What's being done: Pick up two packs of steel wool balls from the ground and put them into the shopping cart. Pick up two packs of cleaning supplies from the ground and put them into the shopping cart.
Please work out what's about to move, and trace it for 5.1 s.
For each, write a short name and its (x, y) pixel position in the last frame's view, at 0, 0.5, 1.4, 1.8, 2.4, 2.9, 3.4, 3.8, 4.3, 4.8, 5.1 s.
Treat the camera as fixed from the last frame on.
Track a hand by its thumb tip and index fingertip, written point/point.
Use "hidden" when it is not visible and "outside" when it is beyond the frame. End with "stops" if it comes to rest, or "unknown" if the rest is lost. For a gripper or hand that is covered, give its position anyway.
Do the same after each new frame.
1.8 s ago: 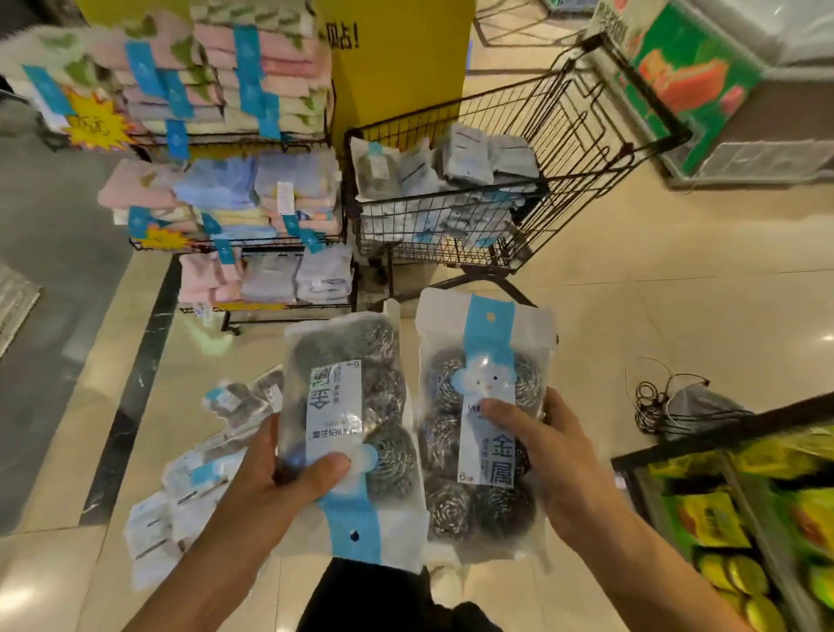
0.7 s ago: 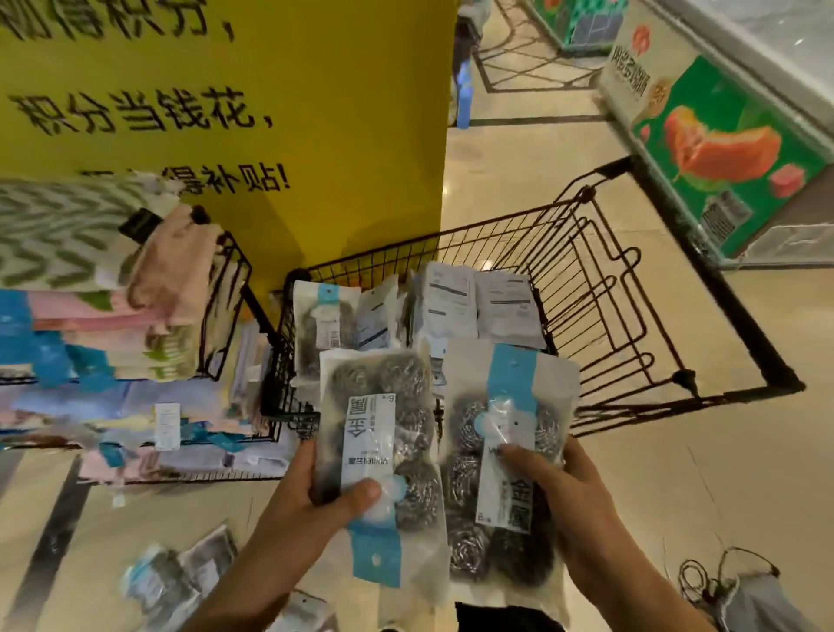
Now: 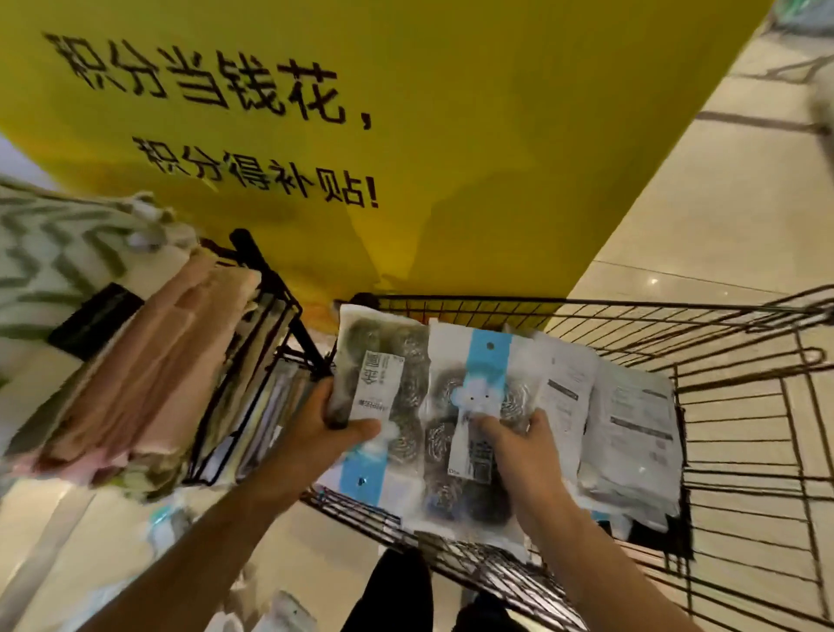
steel wool pack with blue label: (378, 404) (379, 377) (373, 393) stops
steel wool pack with blue label: (476, 430) (455, 391) (449, 405) stops
left hand: (378, 430)/(364, 392) (383, 387)/(368, 359) (368, 523)/(363, 500) outside unknown
right hand: (468, 416)/(497, 410) (446, 369)/(477, 367) (498, 531)/(494, 520) outside outside unknown

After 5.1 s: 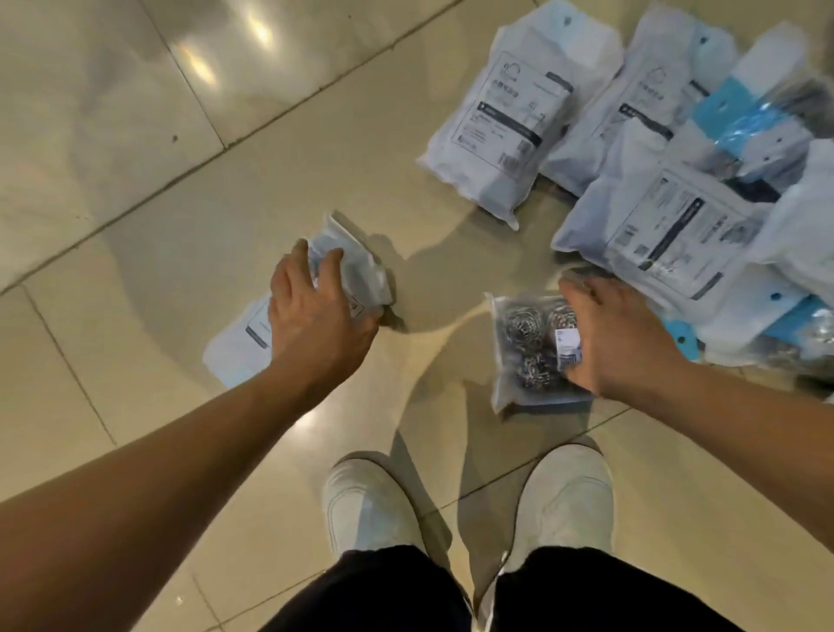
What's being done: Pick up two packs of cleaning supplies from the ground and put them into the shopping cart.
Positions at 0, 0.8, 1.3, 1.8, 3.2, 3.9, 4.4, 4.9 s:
white-backed steel wool pack: (297, 306) (360, 370) outside hidden hidden hidden hidden hidden
steel wool pack with blue label: (573, 349) (544, 373) hidden hidden hidden hidden hidden hidden
left hand: (387, 309)/(338, 251) (388, 361)/(339, 338) unknown
right hand: (560, 377)/(567, 285) (514, 387)/(550, 343) unknown

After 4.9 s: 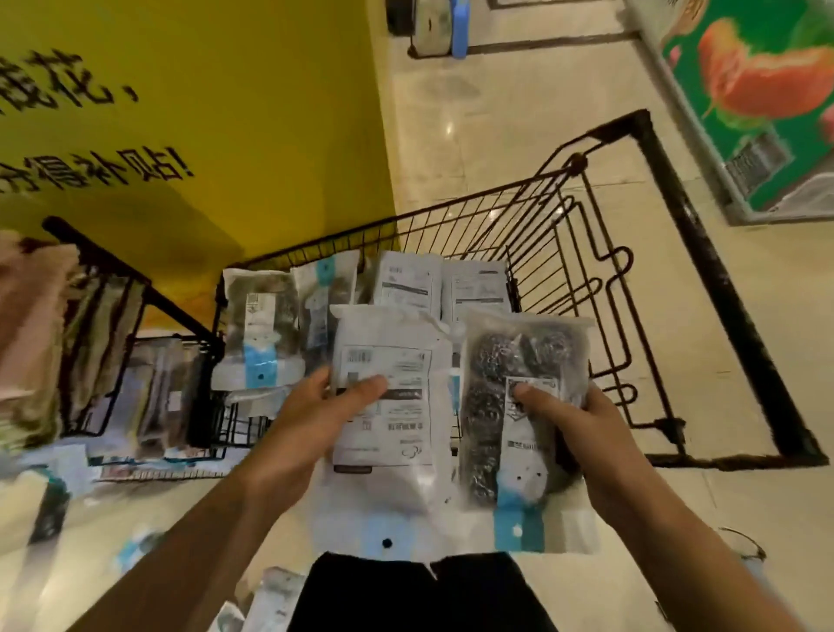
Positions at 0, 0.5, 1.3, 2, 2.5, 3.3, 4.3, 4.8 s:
white-backed steel wool pack: (387, 427) (403, 307) (405, 320) stops
steel wool pack with blue label: (525, 427) (488, 306) (486, 316) stops
left hand: (381, 384)/(378, 370) (408, 274)/(402, 276) (379, 321)/(365, 301) outside outside outside outside outside
right hand: (520, 394)/(528, 380) (476, 284)/(487, 282) (469, 328)/(477, 326) (351, 552)/(363, 526) outside outside outside outside

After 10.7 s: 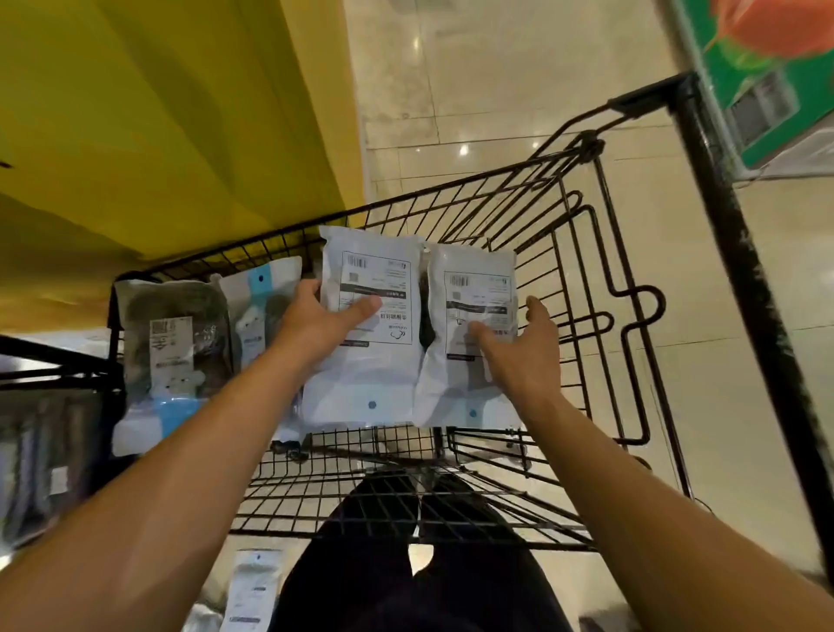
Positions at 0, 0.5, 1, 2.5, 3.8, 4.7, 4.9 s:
left hand: (377, 296)/(338, 284) (303, 472)/(279, 436) outside outside outside outside outside
right hand: (479, 326)/(507, 299) (467, 419)/(464, 410) outside outside outside outside outside

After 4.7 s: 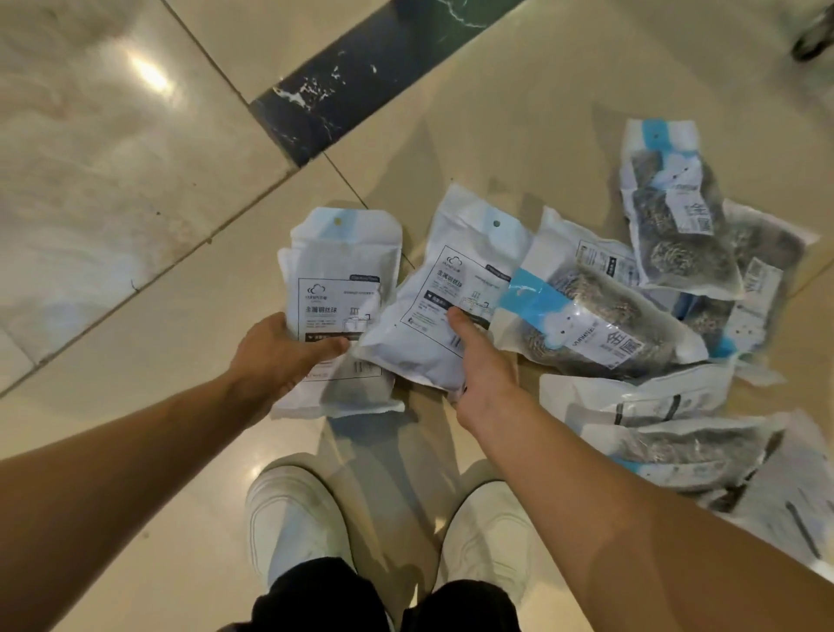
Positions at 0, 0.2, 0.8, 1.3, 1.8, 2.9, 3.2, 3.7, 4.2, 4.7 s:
white-backed steel wool pack: (339, 310) (324, 339) hidden hidden hidden hidden hidden hidden hidden hidden
white-backed steel wool pack: (447, 289) (434, 337) hidden hidden hidden hidden hidden hidden hidden hidden
left hand: (351, 344)/(327, 327) (335, 373)/(304, 348) unknown
right hand: (438, 311)/(445, 321) (424, 354)/(442, 358) unknown

